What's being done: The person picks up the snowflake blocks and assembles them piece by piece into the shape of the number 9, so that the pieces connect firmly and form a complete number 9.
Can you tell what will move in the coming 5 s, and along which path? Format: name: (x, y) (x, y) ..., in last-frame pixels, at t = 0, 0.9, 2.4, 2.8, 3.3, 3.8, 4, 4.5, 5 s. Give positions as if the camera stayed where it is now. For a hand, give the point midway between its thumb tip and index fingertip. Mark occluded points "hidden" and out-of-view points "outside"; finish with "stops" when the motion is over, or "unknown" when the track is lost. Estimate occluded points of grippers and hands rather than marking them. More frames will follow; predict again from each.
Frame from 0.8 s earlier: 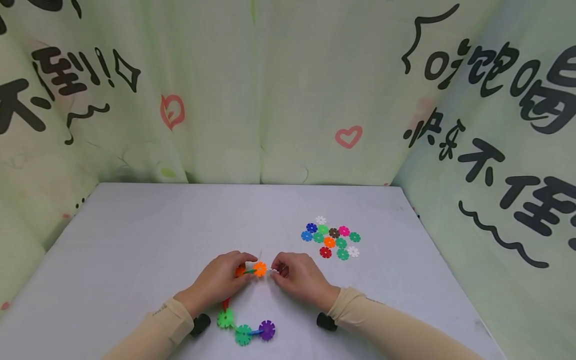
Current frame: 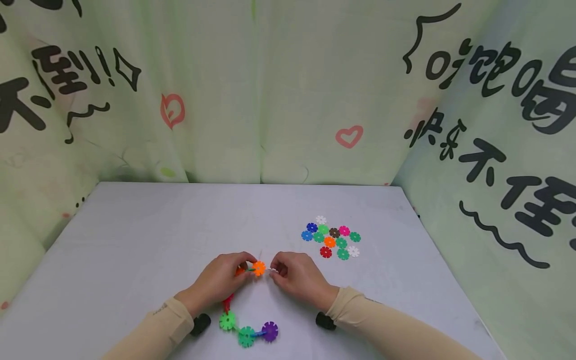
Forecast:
white snowflake block: (273, 269) (268, 272) (265, 273) (264, 272) (264, 270) (264, 268) (262, 269) stops
red snowflake block: (326, 252) (326, 252) (326, 253) (320, 256) (276, 271) (273, 271) (271, 273) (268, 274) (267, 273)
right hand: (278, 271) (275, 273) (333, 254) (327, 254) (286, 268) (284, 269) (283, 270) (279, 270) (293, 263)

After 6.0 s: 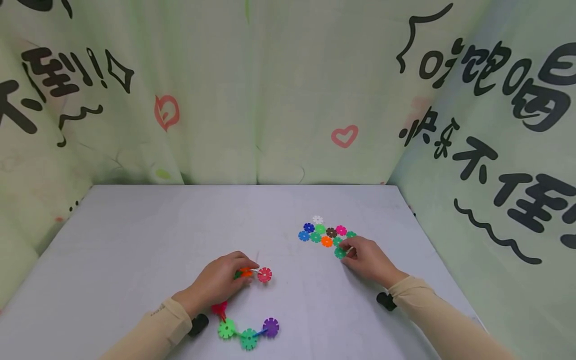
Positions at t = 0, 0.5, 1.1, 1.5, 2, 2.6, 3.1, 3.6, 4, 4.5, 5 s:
multicolored snowflake block chain: (220, 311) (221, 311) (220, 311) (220, 311) (219, 311) (218, 311) (220, 312) (223, 317) (233, 322) stops
green snowflake block: (340, 252) (339, 254) (292, 273) (276, 276) (273, 279) (272, 276) stops
right hand: (347, 254) (345, 254) (303, 273) (285, 277) (283, 280) (283, 277) (283, 277) (281, 276) (280, 273) (280, 274) (285, 275)

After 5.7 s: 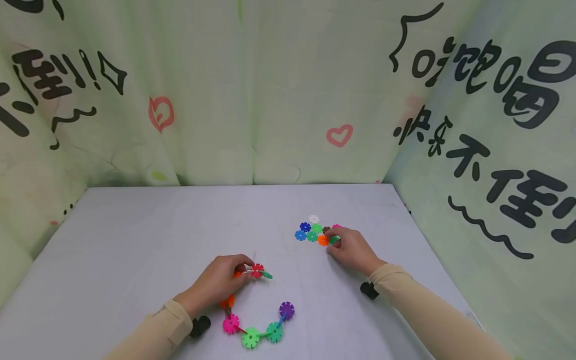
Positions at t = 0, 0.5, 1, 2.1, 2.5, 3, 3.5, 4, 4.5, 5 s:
orange snowflake block: (323, 240) (322, 242) (324, 244) (274, 276) (273, 277) (271, 279) stops
right hand: (333, 242) (329, 241) (330, 243) (286, 272) stops

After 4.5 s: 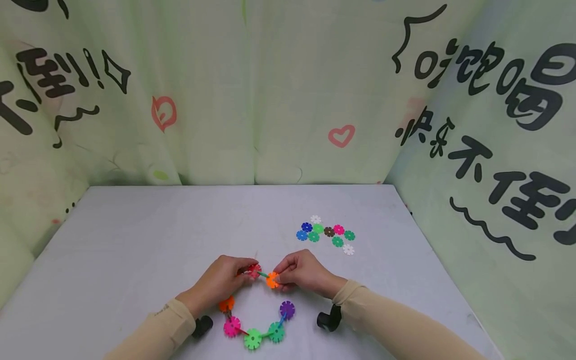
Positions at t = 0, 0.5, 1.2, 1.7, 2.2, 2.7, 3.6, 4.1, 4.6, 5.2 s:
orange snowflake block: (273, 280) (272, 281) (271, 281) (270, 281) (271, 281) (271, 281) (270, 277) (271, 273) (268, 274) (263, 271)
white snowflake block: (348, 249) (348, 249) (348, 249) (348, 249) (348, 249) (348, 249) (298, 272) (280, 283) (277, 281) (274, 278)
right hand: (284, 276) (284, 273) (332, 252) (355, 245) (355, 247) (354, 248) (308, 271) (292, 281) (290, 280) (285, 276)

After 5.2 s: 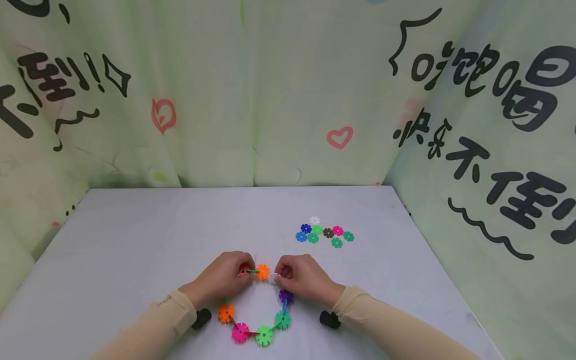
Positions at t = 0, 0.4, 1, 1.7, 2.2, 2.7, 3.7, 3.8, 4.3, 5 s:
right hand: (285, 277) (283, 276) (279, 274) (278, 274) (279, 273) (300, 295) (292, 289) (292, 289) (289, 289) (285, 288)

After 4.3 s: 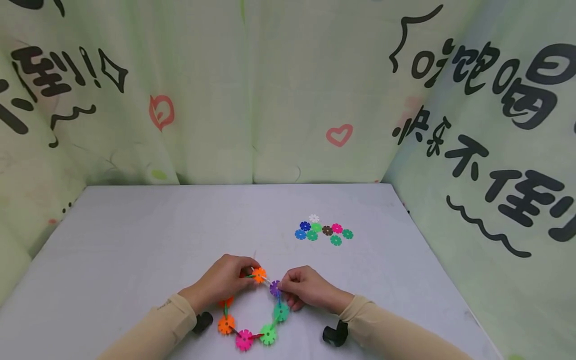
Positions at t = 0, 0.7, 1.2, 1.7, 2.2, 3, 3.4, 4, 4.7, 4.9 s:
multicolored snowflake block chain: (244, 339) (245, 339) (249, 343) (249, 344) (250, 344) (250, 344) (250, 345) (256, 314) (254, 311) (254, 309)
orange snowflake block: (259, 275) (258, 274) (255, 277) (255, 278) (254, 278) (254, 281) (256, 274) (259, 264) (264, 261) (268, 262)
white snowflake block: (267, 282) (266, 281) (265, 282) (264, 283) (263, 283) (264, 283) (264, 282) (268, 268) (272, 267) (275, 268)
left hand: (268, 275) (267, 273) (263, 276) (262, 277) (266, 278) (268, 294) (266, 321) (268, 315) (273, 310) (273, 311)

